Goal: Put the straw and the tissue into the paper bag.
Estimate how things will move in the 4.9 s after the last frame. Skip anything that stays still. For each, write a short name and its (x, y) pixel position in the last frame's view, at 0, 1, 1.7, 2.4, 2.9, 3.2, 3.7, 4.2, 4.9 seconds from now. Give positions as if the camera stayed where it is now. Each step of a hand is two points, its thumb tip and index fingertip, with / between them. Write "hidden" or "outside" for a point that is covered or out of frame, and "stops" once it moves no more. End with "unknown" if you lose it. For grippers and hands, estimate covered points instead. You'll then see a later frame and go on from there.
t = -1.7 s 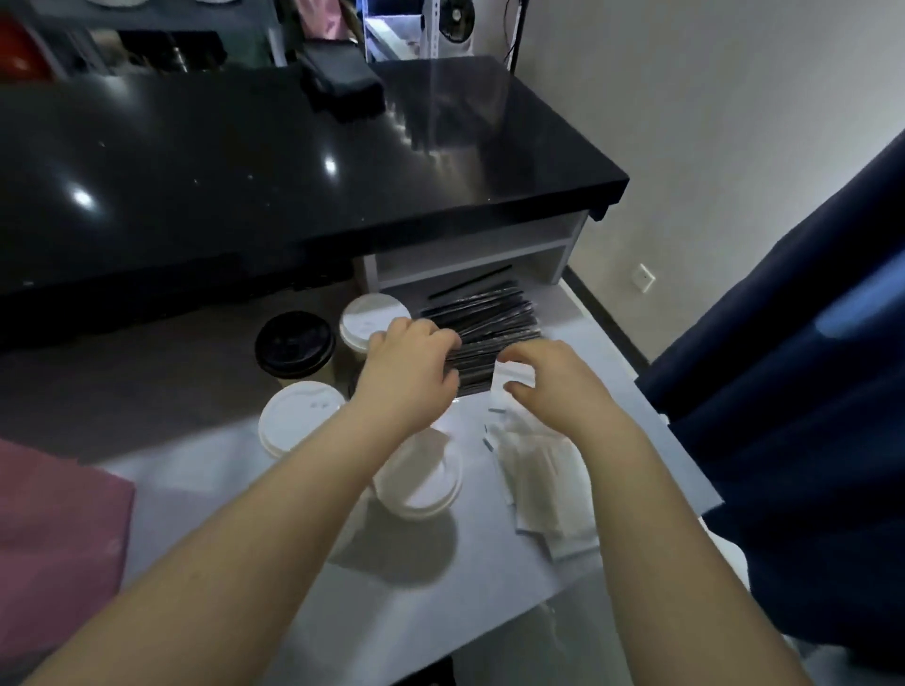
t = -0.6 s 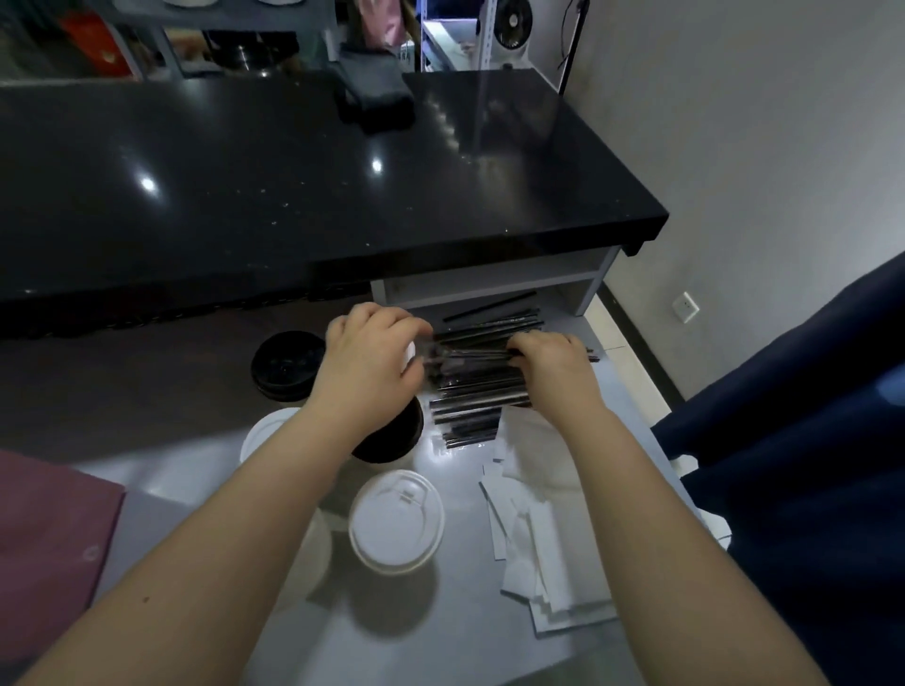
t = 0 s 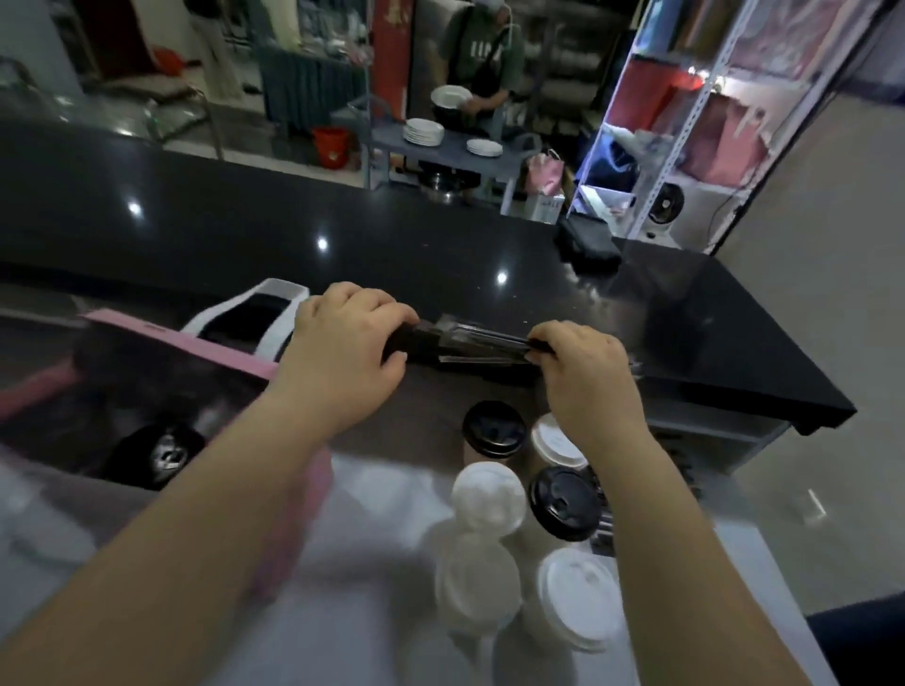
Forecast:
wrapped black straws: (492, 341) (159, 363) hidden hidden hidden hidden hidden hidden hidden
pink cat-print bag with white handles: (149, 446) (149, 446) (149, 446) (127, 489) (138, 493) (130, 494) (132, 488) (136, 492) (171, 475)
left hand: (400, 351)/(412, 315) (79, 414)/(120, 307) outside/(21, 341) (37, 436)/(52, 424) (45, 413)/(44, 389) (50, 413)/(35, 377) (68, 413)/(63, 379) (132, 425)/(131, 409) (109, 378)/(116, 378)
right hand: (535, 351)/(530, 344) (189, 382)/(172, 371) (237, 453)/(265, 423) (219, 475)/(232, 474) (261, 449)/(257, 428) (256, 445)/(267, 420) (243, 451)/(246, 426) (198, 435)/(196, 428) (285, 426)/(272, 431)

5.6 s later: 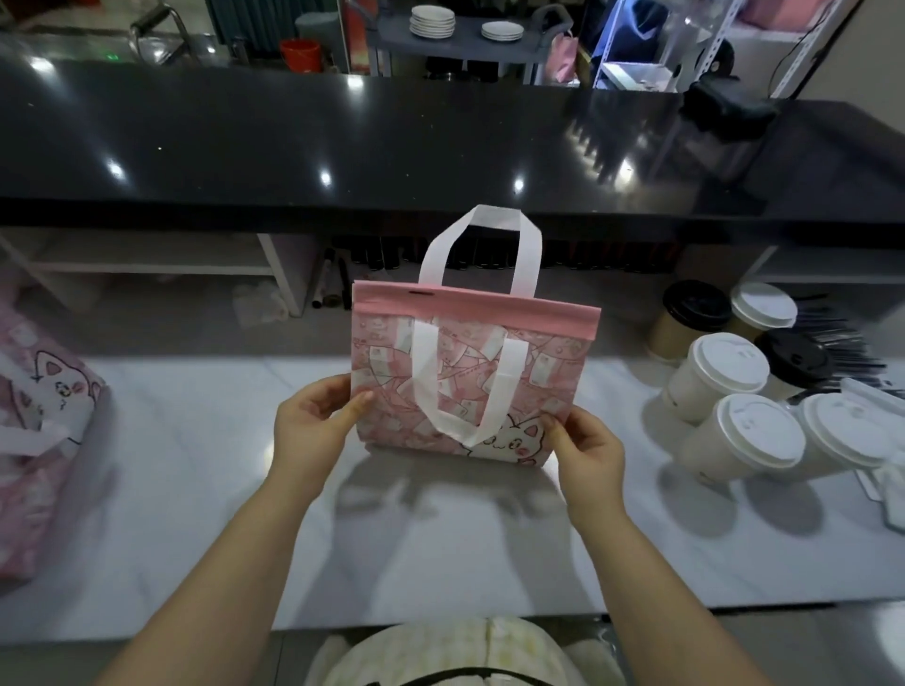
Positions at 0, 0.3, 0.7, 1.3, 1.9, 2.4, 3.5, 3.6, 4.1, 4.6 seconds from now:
pink cat-print bag with white handles: (467, 375) (468, 376) (469, 377) (473, 376) (489, 396) (488, 391) (486, 381) (486, 381) (489, 370) (507, 375)
left hand: (370, 393)/(364, 374) (373, 426)/(367, 408) (371, 438)/(367, 430) (374, 402)/(352, 365) (416, 322)/(406, 300) (412, 344)/(412, 323) (433, 323)/(425, 314) (431, 319)/(419, 318) (397, 328)/(387, 323) (447, 334)/(445, 329)
right hand: (541, 418)/(543, 404) (539, 439)/(546, 424) (546, 452)/(551, 443) (581, 384)/(604, 357) (457, 326)/(455, 297) (432, 337)/(430, 305) (489, 312)/(495, 298) (493, 300)/(495, 298) (503, 234)/(518, 238) (579, 305)/(571, 294)

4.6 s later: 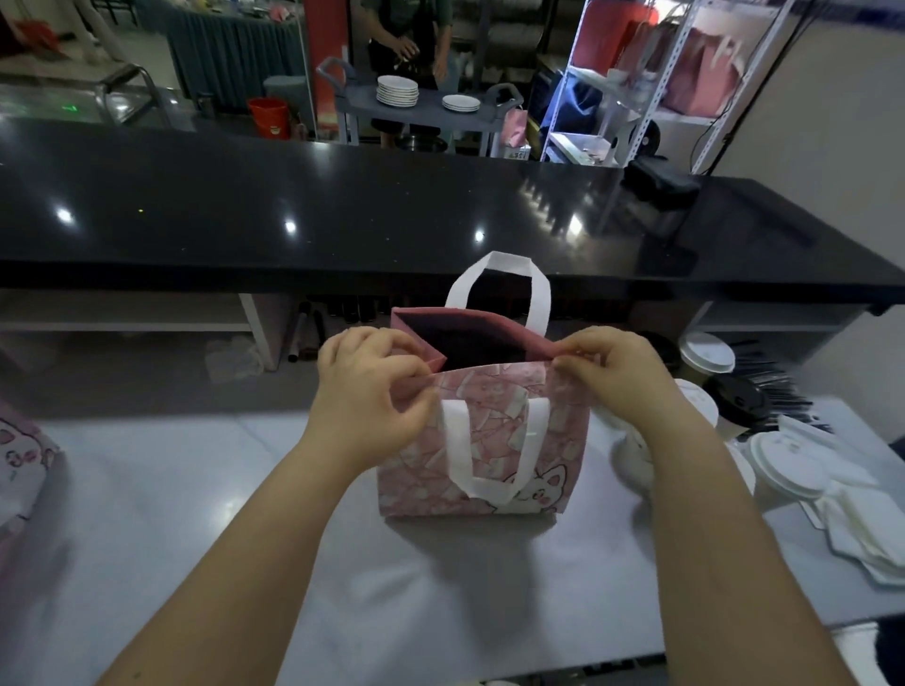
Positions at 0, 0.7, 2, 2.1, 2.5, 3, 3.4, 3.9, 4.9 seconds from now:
pink cat-print bag with white handles: (484, 424) (502, 423) (447, 447) (447, 447) (447, 447) (447, 447) (447, 447) (447, 447) (496, 434)
white tissue: hidden hidden (853, 453) (853, 453) (810, 447) (852, 439) (886, 358) (704, 279) (520, 385)
left hand: (434, 391)/(431, 387) (485, 326)/(499, 304) (848, 452)/(848, 437) (846, 448)/(845, 434) (824, 436)/(823, 425) (838, 427)/(835, 414) (821, 364)/(827, 329) (610, 310)/(613, 245) (439, 398)/(425, 340)
right hand: (552, 360)/(545, 352) (597, 326)/(593, 298) (903, 489)/(887, 471) (875, 473)/(859, 454) (827, 467)/(805, 440) (865, 446)/(851, 440) (895, 367)/(886, 361) (706, 290)/(705, 282) (629, 364)/(632, 344)

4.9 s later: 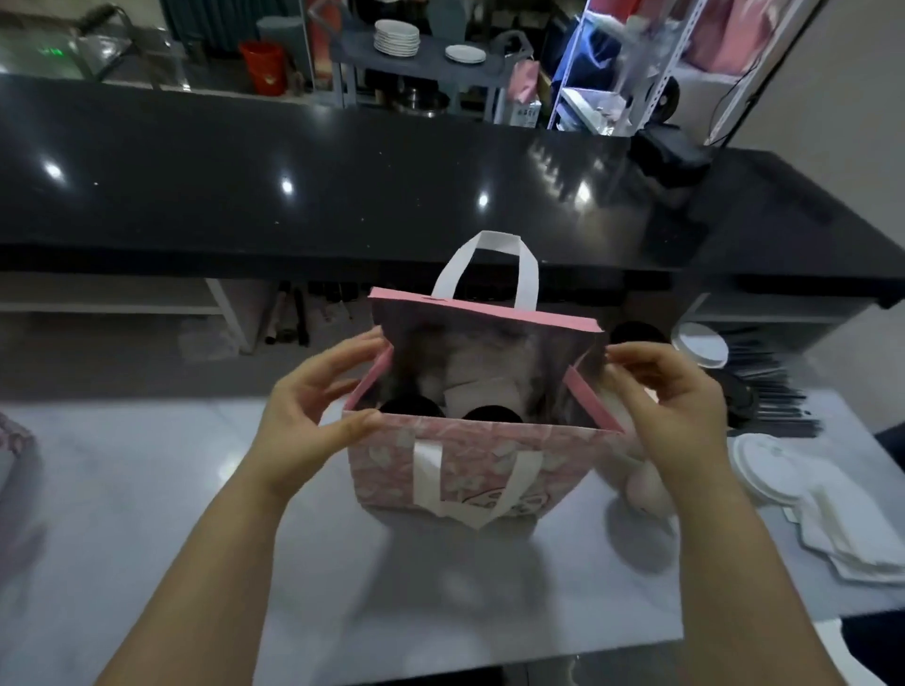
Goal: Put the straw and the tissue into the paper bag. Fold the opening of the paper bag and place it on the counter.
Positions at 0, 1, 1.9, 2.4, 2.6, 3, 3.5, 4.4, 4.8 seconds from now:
pink cat-print bag with white handles: (478, 421) (454, 405) (455, 424) (457, 425) (458, 422) (449, 423) (446, 423) (285, 452) outside
left hand: (393, 412)/(386, 342) (409, 372)/(387, 358) (374, 393)/(377, 381) (440, 379)/(442, 381) (404, 384)/(409, 381) (391, 381)/(394, 381) (362, 384)/(381, 374) (182, 601)/(167, 594) outside
right hand: (605, 371)/(609, 352) (554, 355)/(556, 340) (559, 377)/(560, 378) (501, 377)/(498, 378) (536, 365)/(536, 369) (540, 364)/(531, 366) (570, 364)/(550, 362) (411, 450)/(413, 447) outside

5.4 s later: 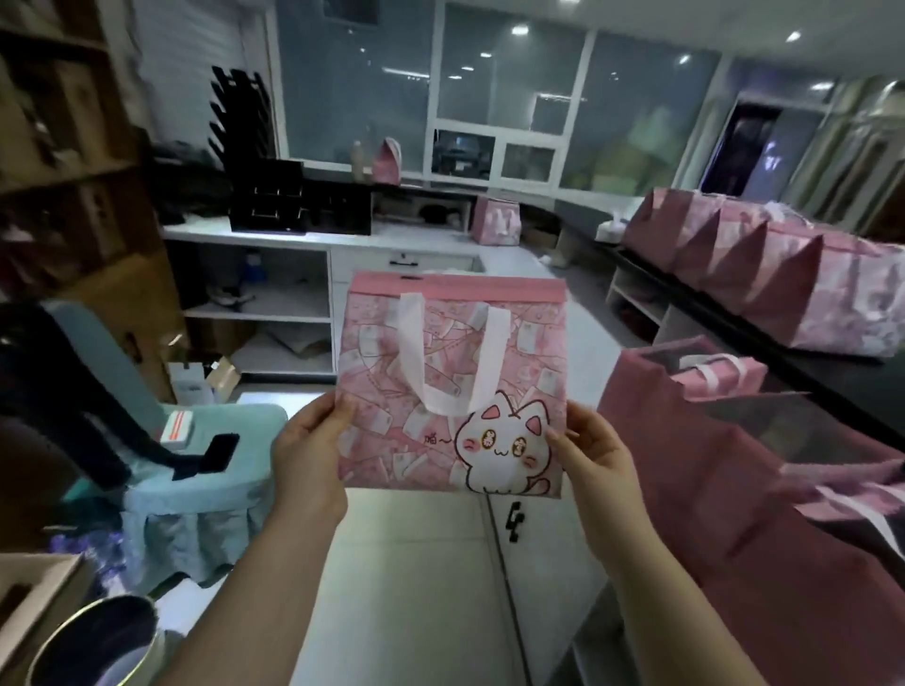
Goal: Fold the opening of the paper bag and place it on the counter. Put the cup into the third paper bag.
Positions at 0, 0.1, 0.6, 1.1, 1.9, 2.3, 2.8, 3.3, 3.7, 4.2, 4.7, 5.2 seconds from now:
pink cat-print bag with white handles: (452, 385) (444, 337) (418, 204) (412, 189) (425, 150) (425, 137) (421, 150) (419, 160) (419, 164) (414, 163) (415, 161) hidden
left hand: (355, 398)/(349, 389) (361, 348)/(355, 341) (366, 212)/(358, 204) (375, 197)/(370, 193) (400, 152)/(398, 148) (404, 142)/(405, 138) (418, 159)/(417, 155) (407, 172)/(406, 167) (408, 174)/(402, 168) (403, 177)/(401, 172) (435, 195)/(435, 191) (451, 230)/(458, 228)
right hand: (545, 429)/(546, 404) (527, 386)/(530, 368) (471, 233)/(472, 226) (448, 208)/(450, 207) (452, 169)/(451, 163) (441, 163)/(441, 154) (419, 176)/(424, 167) (413, 178)/(423, 176) (430, 180)/(429, 176) (422, 179)/(425, 176) (446, 198)/(448, 192) (452, 230)/(458, 225)

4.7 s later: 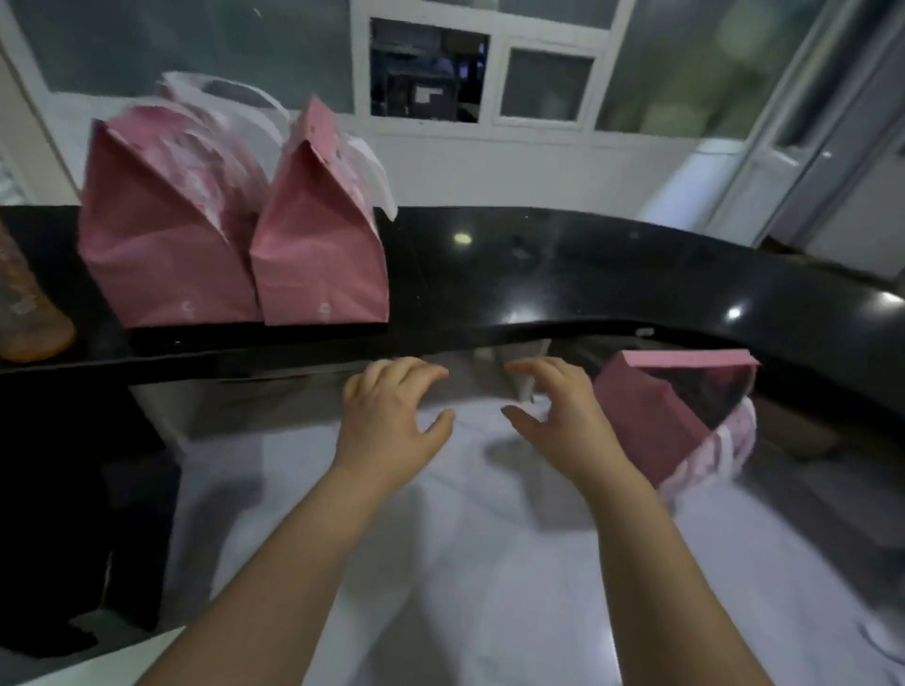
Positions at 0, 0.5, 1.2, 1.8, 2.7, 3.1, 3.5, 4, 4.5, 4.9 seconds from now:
left hand: (449, 411)/(443, 375) outside/(631, 685) unknown
right hand: (507, 413)/(506, 374) outside unknown

